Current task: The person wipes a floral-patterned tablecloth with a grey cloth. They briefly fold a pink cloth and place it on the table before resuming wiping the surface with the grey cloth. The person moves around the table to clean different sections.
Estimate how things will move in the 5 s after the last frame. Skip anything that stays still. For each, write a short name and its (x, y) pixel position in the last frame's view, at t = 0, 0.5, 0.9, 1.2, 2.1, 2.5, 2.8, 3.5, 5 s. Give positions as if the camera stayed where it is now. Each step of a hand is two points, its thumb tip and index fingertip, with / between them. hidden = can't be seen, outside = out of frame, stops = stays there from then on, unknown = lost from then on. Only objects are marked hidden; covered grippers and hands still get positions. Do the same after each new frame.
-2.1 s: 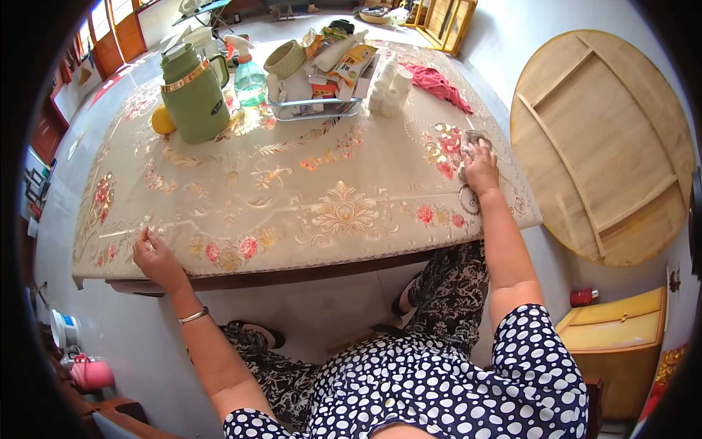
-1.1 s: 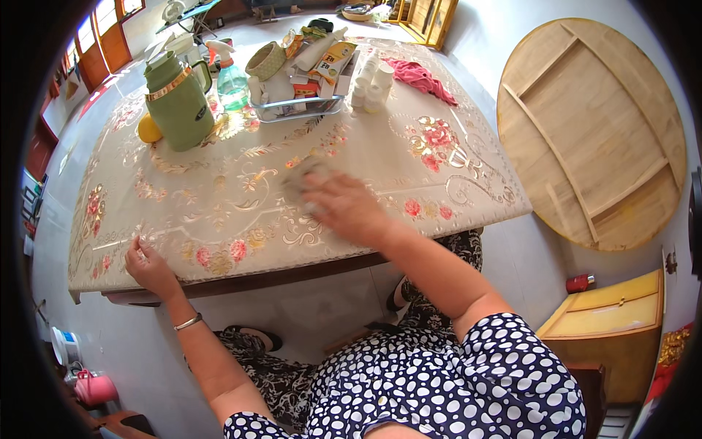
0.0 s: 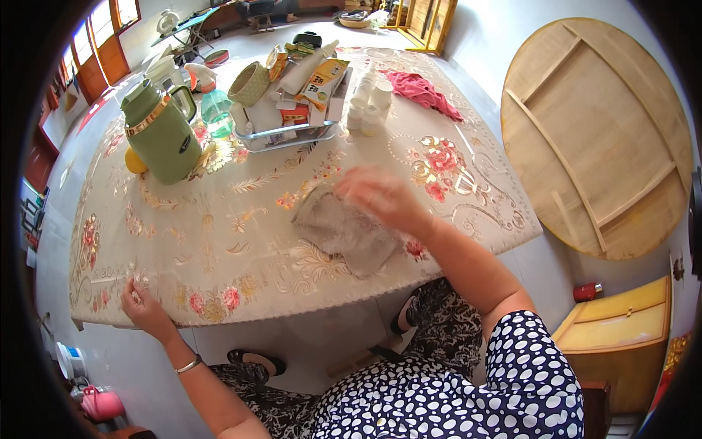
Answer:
pink cloth: (422, 92) (419, 92) (430, 139) (428, 205) (453, 155) (467, 141) (487, 139) (448, 175) (454, 193)
left hand: (136, 285)/(130, 279) (135, 292)/(130, 286) (134, 288)/(129, 284) (134, 288)/(129, 284) (134, 284)/(129, 279) (134, 283)/(130, 279) (135, 282)/(131, 277) (131, 285)/(127, 279) (436, 32)/(426, 48)
right hand: (351, 198)/(342, 190) (420, 109)/(421, 91) (452, 198)/(459, 202) (444, 292)/(446, 284) (443, 163)/(448, 161) (510, 82)/(507, 90) (543, 62)/(527, 59) (458, 208)/(470, 197) (598, 161)/(587, 154)

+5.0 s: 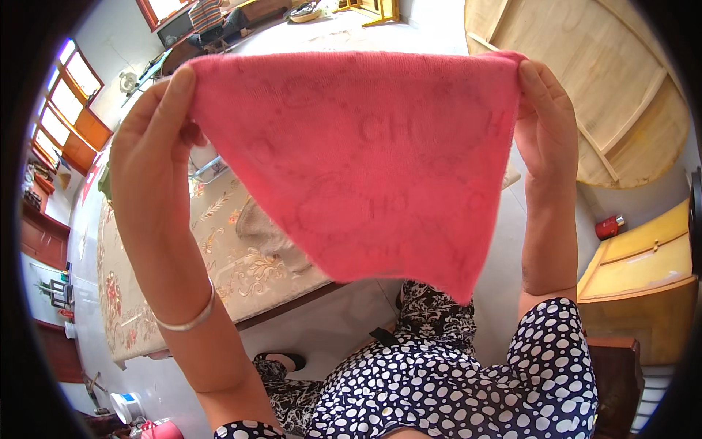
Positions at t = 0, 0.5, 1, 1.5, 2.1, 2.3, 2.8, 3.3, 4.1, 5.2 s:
grey cloth: (267, 234) (267, 234) (267, 234) (267, 234) (267, 234) (267, 234) (267, 234) (267, 234) (267, 234) (250, 223)
pink cloth: (367, 165) (351, 84) (378, 170) (393, 208) (383, 127) (396, 174) (397, 150) (393, 153) (360, 150) (315, 72)
left hand: (183, 74)/(204, 77) (261, 79)/(259, 82) (328, 220)/(330, 202) (262, 135)/(260, 121) (315, 165)/(319, 164) (341, 228)/(342, 227) (326, 139)/(327, 128) (332, 218)/(334, 194) (194, 299)/(187, 289) (194, 300)/(192, 292)
right hand: (523, 65)/(504, 62) (468, 85)/(465, 88) (456, 209)/(449, 190) (513, 121)/(511, 117) (470, 148)/(466, 142) (475, 208)/(474, 205) (468, 122)/(463, 115) (455, 157)/(451, 150) (371, 125)/(375, 103) (268, 273)/(241, 245)

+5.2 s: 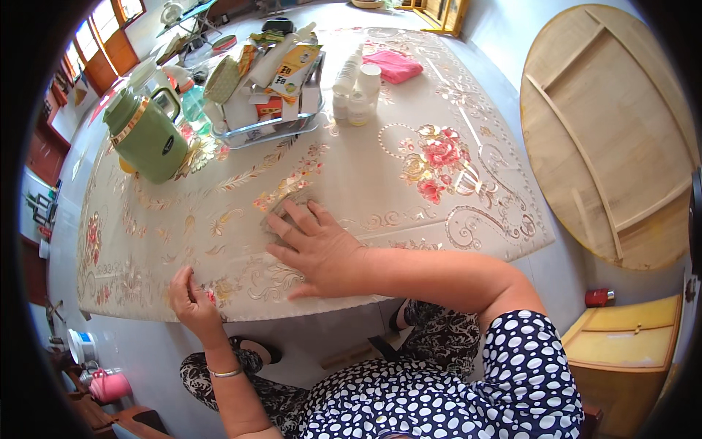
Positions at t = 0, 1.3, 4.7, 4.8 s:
grey cloth: (292, 217) (496, 133) (471, 237) (481, 235)
left hand: (190, 278)/(189, 269) (185, 283)/(186, 274) (196, 375)/(197, 347) (184, 342)/(185, 319)
right hand: (292, 276)/(268, 236) (492, 130)/(496, 118) (450, 249)/(447, 227) (468, 243)/(467, 221)

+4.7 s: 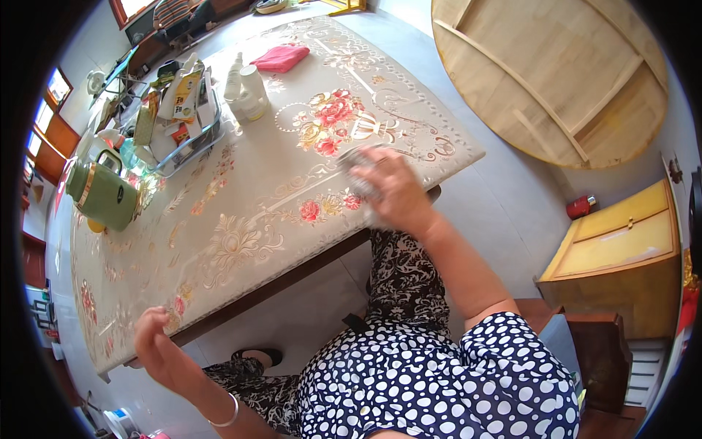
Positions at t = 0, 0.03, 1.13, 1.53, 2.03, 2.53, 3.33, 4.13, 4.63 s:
grey cloth: (360, 170) (376, 166) (230, 170) (142, 263) (219, 167) (440, 115) (153, 296) (456, 126) (450, 130)
left hand: (158, 352)/(156, 330) (152, 334)/(150, 316) (140, 310)/(138, 308) stops
right hand: (364, 194)/(351, 173) (382, 183)/(371, 162) (243, 187)/(225, 170) (160, 267)/(142, 261) (230, 173)/(213, 162) (429, 115)/(428, 100) (180, 323)/(155, 310) (449, 124)/(447, 108) (447, 134)/(445, 116)

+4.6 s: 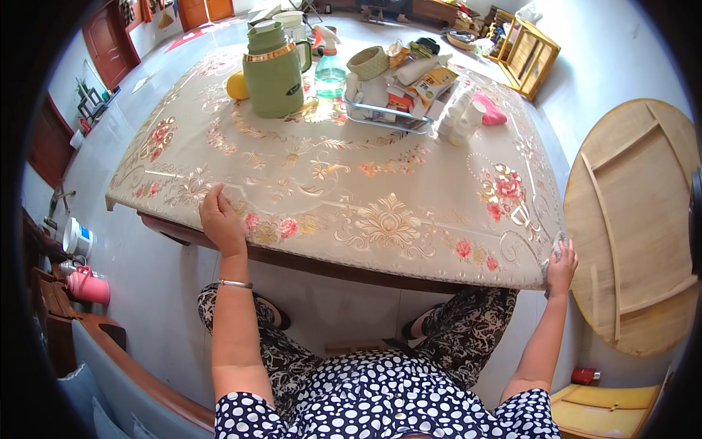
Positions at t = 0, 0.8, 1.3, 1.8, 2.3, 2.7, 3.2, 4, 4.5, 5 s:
grey cloth: (556, 255) (355, 146) (315, 108) (294, 194) (532, 262) (411, 174) (235, 135) (302, 138) (489, 195) (303, 126)
left hand: (220, 196)/(221, 187) (171, 197)/(166, 190) (173, 195)/(168, 188) (176, 191)/(170, 183) (163, 208)/(159, 201) (158, 211)/(155, 205) (162, 209)/(159, 202) (166, 199)/(163, 195) (153, 212)/(150, 206) (153, 211)/(151, 205)
right hand: (553, 256)/(560, 242) (357, 152)/(357, 140) (317, 119)/(314, 104) (317, 220)/(292, 197) (523, 248)/(530, 234) (407, 182)/(406, 160) (239, 149)/(233, 133) (311, 153)/(302, 135) (479, 203)/(484, 186) (310, 140)/(304, 121)

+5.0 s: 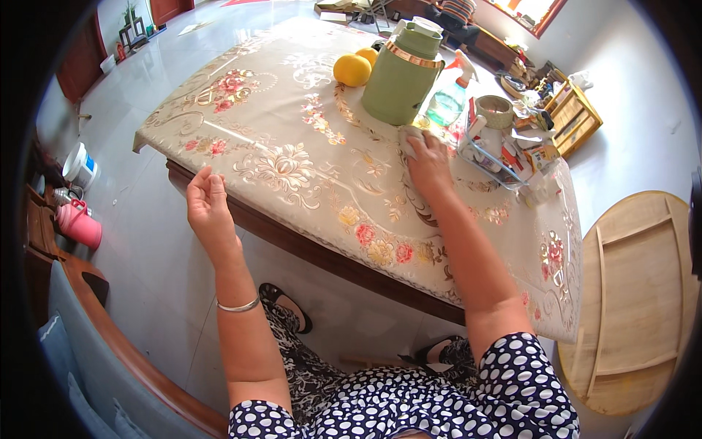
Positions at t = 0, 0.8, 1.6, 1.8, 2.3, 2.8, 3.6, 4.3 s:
grey cloth: (411, 143) (337, 122) (544, 300) (555, 312) (362, 214) (215, 149) (462, 272) (476, 277)
left hand: (216, 176)/(212, 167) (199, 176)/(185, 167) (213, 175)/(202, 167) (202, 179)/(191, 172) (202, 180)/(194, 173) (195, 182)/(185, 175) (230, 161)/(222, 154) (222, 169)/(213, 163)
right hand: (413, 159)/(414, 138) (329, 134)/(331, 116) (544, 302)/(549, 290) (552, 298)/(559, 287) (368, 242)/(356, 210) (223, 182)/(211, 153) (459, 307)/(463, 276) (472, 307)/(475, 283)

